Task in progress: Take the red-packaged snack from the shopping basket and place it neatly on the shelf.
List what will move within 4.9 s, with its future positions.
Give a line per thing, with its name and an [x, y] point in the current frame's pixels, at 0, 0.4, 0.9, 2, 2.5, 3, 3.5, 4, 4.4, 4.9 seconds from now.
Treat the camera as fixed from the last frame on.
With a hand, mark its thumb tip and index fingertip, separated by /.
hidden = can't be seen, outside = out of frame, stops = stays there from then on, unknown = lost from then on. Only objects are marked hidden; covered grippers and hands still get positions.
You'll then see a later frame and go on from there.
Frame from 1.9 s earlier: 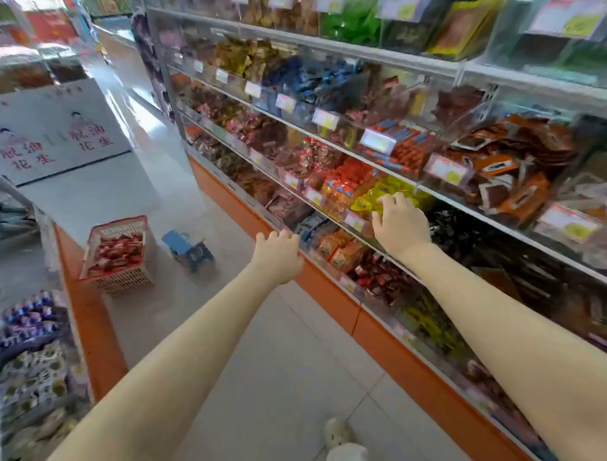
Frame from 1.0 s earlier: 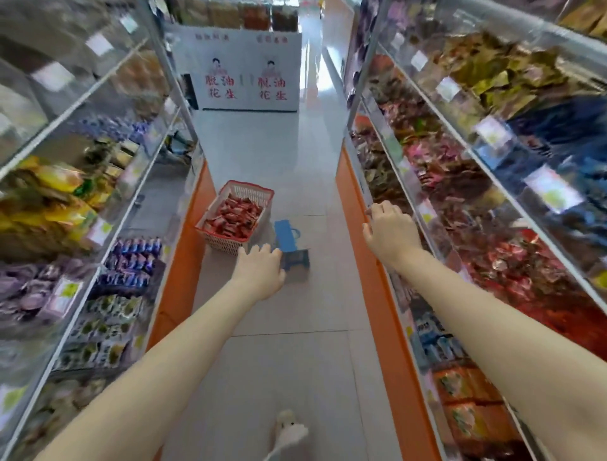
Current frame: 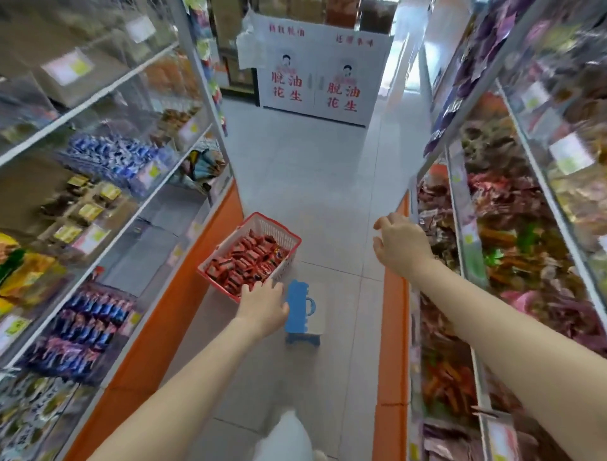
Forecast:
red Oreo snack packet: hidden hidden hidden hidden hidden hidden hidden [253, 240] [251, 231] [257, 215]
left hand: [284, 298]/[278, 288] [276, 224]/[270, 222] [289, 180]/[280, 182] [273, 175]/[268, 182] [276, 186]/[269, 192] [280, 219]/[270, 222] [262, 242]/[251, 245] [264, 244]/[262, 251] [269, 241]/[265, 249] [275, 229]/[272, 235]
right hand: [377, 234]/[379, 223] [333, 167]/[332, 161] [309, 129]/[303, 126] [247, 123]/[236, 127] [248, 142]/[239, 146] [248, 176]/[241, 183] [246, 220]/[239, 230] [255, 239]/[249, 240] [254, 229]/[246, 231] [260, 213]/[253, 214]

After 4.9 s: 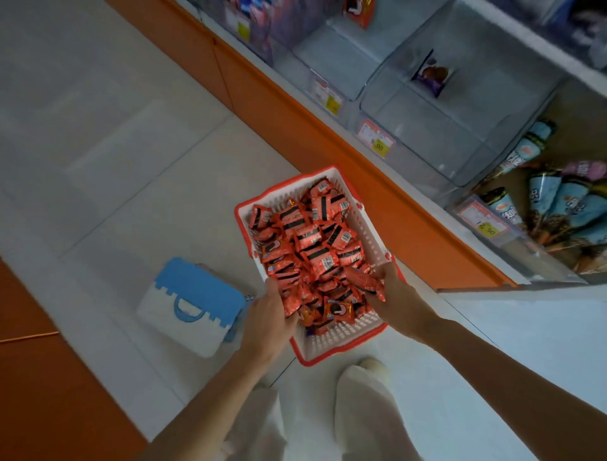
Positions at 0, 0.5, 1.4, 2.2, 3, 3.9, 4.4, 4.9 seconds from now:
red Oreo snack packet: [363, 280] [278, 252] outside outside outside [324, 10] [336, 13] [324, 27]
red Oreo snack packet: [292, 300] [163, 261] outside outside outside outside outside outside
left hand: [303, 303]/[288, 289] [168, 268]/[160, 263] outside outside outside outside outside outside
right hand: [364, 291]/[370, 274] [260, 278]/[261, 235] outside outside outside outside/[331, 18] [332, 10]/[331, 12] [317, 25]/[334, 23]

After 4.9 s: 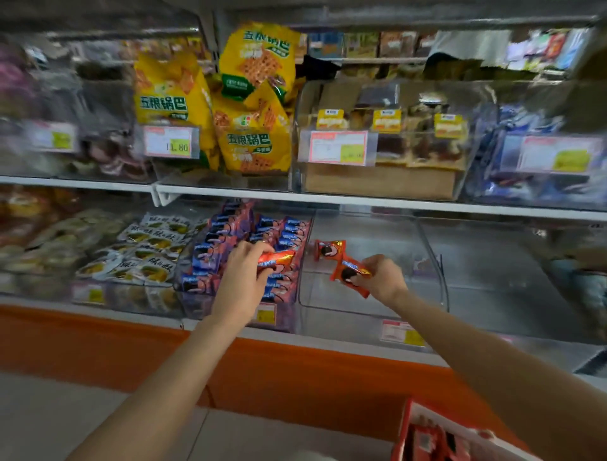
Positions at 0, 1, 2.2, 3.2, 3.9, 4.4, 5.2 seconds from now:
red Oreo snack packet: [352, 275] [328, 258] stops
red Oreo snack packet: [276, 259] [281, 249] [352, 269] [329, 267] stops
left hand: [270, 268]/[273, 250] [278, 249]/[268, 226] [316, 266]/[312, 249] [305, 271]/[306, 256] [305, 271]/[304, 259] [324, 343]/[335, 313] outside/[464, 457]
right hand: [351, 277]/[359, 268] [333, 255]/[337, 244] [351, 268]/[354, 258] [332, 266]/[331, 250] [337, 275]/[329, 262] [422, 334]/[406, 304] outside

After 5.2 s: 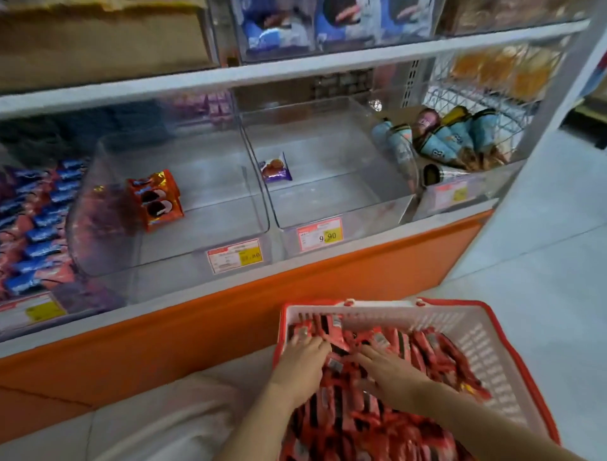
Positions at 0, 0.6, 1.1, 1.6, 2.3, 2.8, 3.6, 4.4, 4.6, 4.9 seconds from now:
red Oreo snack packet: hidden hidden [355, 346] [355, 353] [328, 345] [288, 310] [141, 219] [148, 217] [147, 209] [139, 214]
red Oreo snack packet: hidden hidden [314, 362] [300, 350] [297, 328] [238, 305] [2, 245] [16, 229] [19, 225] [14, 221]
left hand: [314, 351]/[331, 333] [345, 410]/[343, 379] [313, 367]/[326, 353] [291, 362]/[299, 353] [300, 337]/[294, 311] [247, 310]/[230, 287] [7, 254]/outside [24, 235]/outside [27, 229]/outside [25, 226]/outside
right hand: [348, 377]/[342, 350] [363, 395]/[361, 344] [382, 364]/[351, 342] [350, 357]/[365, 329] [319, 351]/[323, 329] [285, 314]/[285, 296] [155, 222]/[149, 204] [164, 226]/[158, 200] [162, 215]/[154, 186] [163, 214]/[144, 181]

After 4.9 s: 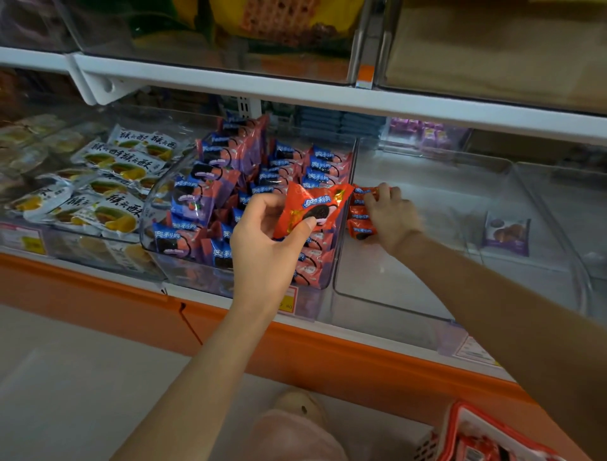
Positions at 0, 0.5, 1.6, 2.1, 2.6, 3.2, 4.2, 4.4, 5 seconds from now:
red Oreo snack packet: [313, 210] [315, 214] [345, 202] [415, 229] [359, 237] [365, 240] [364, 234] stops
left hand: [314, 217]/[298, 201] [315, 222]/[302, 205] [352, 212]/[339, 193] [356, 233]/[351, 196] [347, 240]/[347, 208] [346, 240]/[346, 209] outside outside outside
right hand: [371, 233]/[370, 193] [361, 230]/[370, 195] [380, 193]/[388, 186] [419, 231]/[431, 210] [365, 240]/[369, 213] [385, 235]/[384, 211] outside outside outside

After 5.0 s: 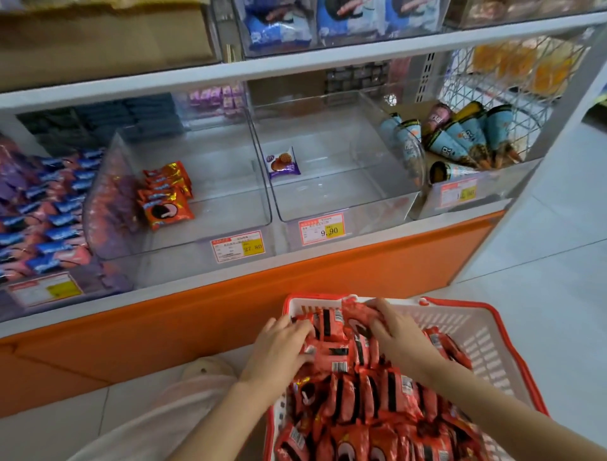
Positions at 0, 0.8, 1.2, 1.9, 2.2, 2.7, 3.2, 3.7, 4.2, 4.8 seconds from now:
red Oreo snack packet: [361, 317] [183, 212] [176, 213] [167, 218] stops
red Oreo snack packet: [305, 333] [58, 217] [33, 224] [48, 225] [96, 229] [150, 249] [170, 214] [163, 228] stops
left hand: [321, 344]/[322, 314] [64, 230]/[41, 204] [35, 237]/[9, 211] [45, 238]/[37, 218] [82, 239]/[84, 230] [144, 252]/[142, 239] [148, 281]/[144, 249] [157, 293]/[143, 248] [156, 300]/[142, 250] [238, 344]/[232, 297]
right hand: [366, 310]/[358, 308] [171, 197]/[174, 197] [165, 219]/[163, 199] [144, 211]/[146, 208] [82, 213]/[81, 222] [139, 258]/[112, 232] [169, 216]/[176, 202] [156, 226]/[169, 207] [149, 205]/[163, 194] [332, 328]/[317, 305]

